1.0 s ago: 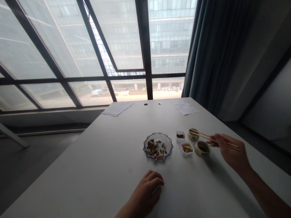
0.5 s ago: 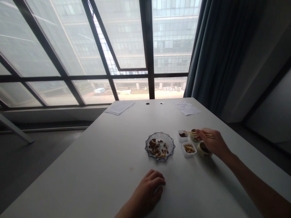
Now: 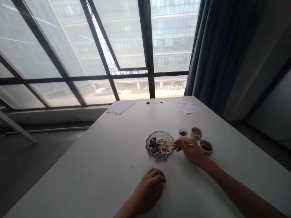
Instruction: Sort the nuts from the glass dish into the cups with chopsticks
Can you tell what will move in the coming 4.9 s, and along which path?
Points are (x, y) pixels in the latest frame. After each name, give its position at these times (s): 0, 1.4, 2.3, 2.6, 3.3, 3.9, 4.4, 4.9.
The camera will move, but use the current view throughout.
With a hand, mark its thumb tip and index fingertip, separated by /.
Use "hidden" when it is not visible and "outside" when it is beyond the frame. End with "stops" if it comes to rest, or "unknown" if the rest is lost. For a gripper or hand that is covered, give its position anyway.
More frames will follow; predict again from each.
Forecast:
wooden chopsticks: (175, 144) (204, 138) (172, 142) (171, 145) (171, 146) (172, 146) (172, 148) (220, 141)
pale pistachio: (155, 140) (175, 127) hidden hidden hidden hidden hidden hidden
pale pistachio: hidden hidden hidden hidden hidden hidden (154, 143) (192, 126)
right hand: (178, 138)/(175, 144) (206, 132)/(200, 136) (175, 137)/(172, 142) (172, 139)/(170, 145) (171, 142)/(170, 149) (172, 143)/(172, 150) (172, 144)/(171, 150) (219, 135)/(216, 137)

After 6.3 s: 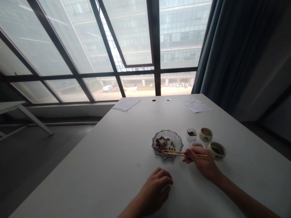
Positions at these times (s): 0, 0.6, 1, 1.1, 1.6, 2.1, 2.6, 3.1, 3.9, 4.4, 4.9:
wooden chopsticks: (185, 154) (225, 146) (238, 143) (225, 143) (188, 149) (222, 146) (218, 152) (187, 152) (188, 152) (185, 153) (184, 153)
pale pistachio: (163, 151) (188, 131) hidden hidden hidden hidden hidden hidden hidden hidden hidden
tan nut: hidden hidden hidden (170, 153) (167, 154) (185, 139) hidden hidden hidden hidden hidden
right hand: (186, 149)/(184, 155) (224, 139)/(221, 142) (235, 135)/(233, 139) (224, 136)/(220, 140) (186, 140)/(186, 148) (218, 136)/(215, 141) (213, 144)/(210, 149) (184, 149)/(187, 158) (188, 147)/(187, 156) (187, 147)/(184, 153) (187, 147)/(185, 152)

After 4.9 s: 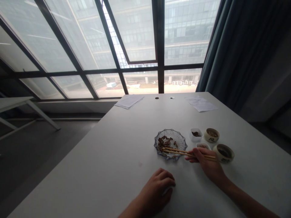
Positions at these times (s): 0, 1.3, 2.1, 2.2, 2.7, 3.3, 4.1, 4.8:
wooden chopsticks: (189, 154) (197, 149) (190, 141) (191, 140) (185, 143) (188, 143) (220, 132) (193, 142)
small brown nut: hidden hidden hidden hidden hidden (171, 142) (194, 126) hidden
left hand: (169, 191)/(177, 190) (180, 204)/(189, 203) (192, 198)/(200, 196) (191, 198)/(199, 196) (192, 197)/(199, 196) (191, 195)/(197, 194) (189, 196)/(195, 193) (188, 195)/(196, 195)
right hand: (192, 148)/(189, 154) (200, 144)/(194, 148) (191, 133)/(187, 140) (190, 134)/(187, 141) (185, 136)/(184, 144) (185, 136)/(185, 143) (221, 121)/(215, 131) (192, 134)/(189, 142)

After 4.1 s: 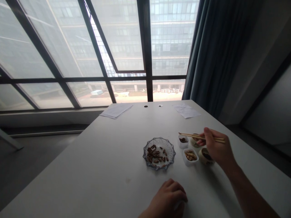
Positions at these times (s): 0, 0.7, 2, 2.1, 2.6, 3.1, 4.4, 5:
wooden chopsticks: (201, 137) (180, 150) (184, 150) (180, 152) (178, 150) (177, 150) (182, 152) (184, 152)
right hand: (201, 127)/(198, 137) (178, 142)/(177, 150) (181, 142)/(182, 152) (175, 146)/(179, 155) (176, 142)/(176, 151) (176, 141)/(177, 152) (178, 144)/(179, 153) (180, 141)/(181, 151)

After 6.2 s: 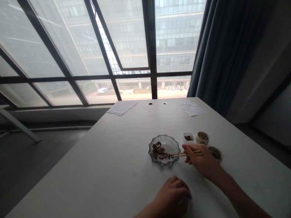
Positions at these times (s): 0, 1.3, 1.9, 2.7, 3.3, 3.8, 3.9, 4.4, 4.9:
wooden chopsticks: (187, 154) (188, 152) (210, 139) (184, 152) (187, 151) stops
right hand: (181, 145)/(185, 158) (184, 142)/(187, 156) (205, 131)/(205, 140) (178, 145)/(181, 155) (182, 144)/(184, 154) (180, 144)/(186, 158) (180, 143)/(186, 158) (183, 145)/(189, 157) (183, 142)/(189, 156)

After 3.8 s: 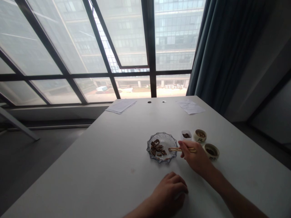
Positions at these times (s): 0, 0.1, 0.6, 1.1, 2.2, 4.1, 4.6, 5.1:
wooden chopsticks: (183, 150) (183, 150) (185, 149) (184, 149) (179, 152) (183, 150) (181, 150) (202, 139)
small reddish-brown nut: hidden hidden hidden hidden hidden (165, 153) (166, 152) (177, 134)
right hand: (178, 141)/(183, 154) (178, 140)/(183, 154) (180, 142)/(185, 153) (181, 139)/(186, 153) (175, 144)/(180, 155) (178, 142)/(181, 153) (177, 141)/(178, 151) (199, 129)/(196, 136)

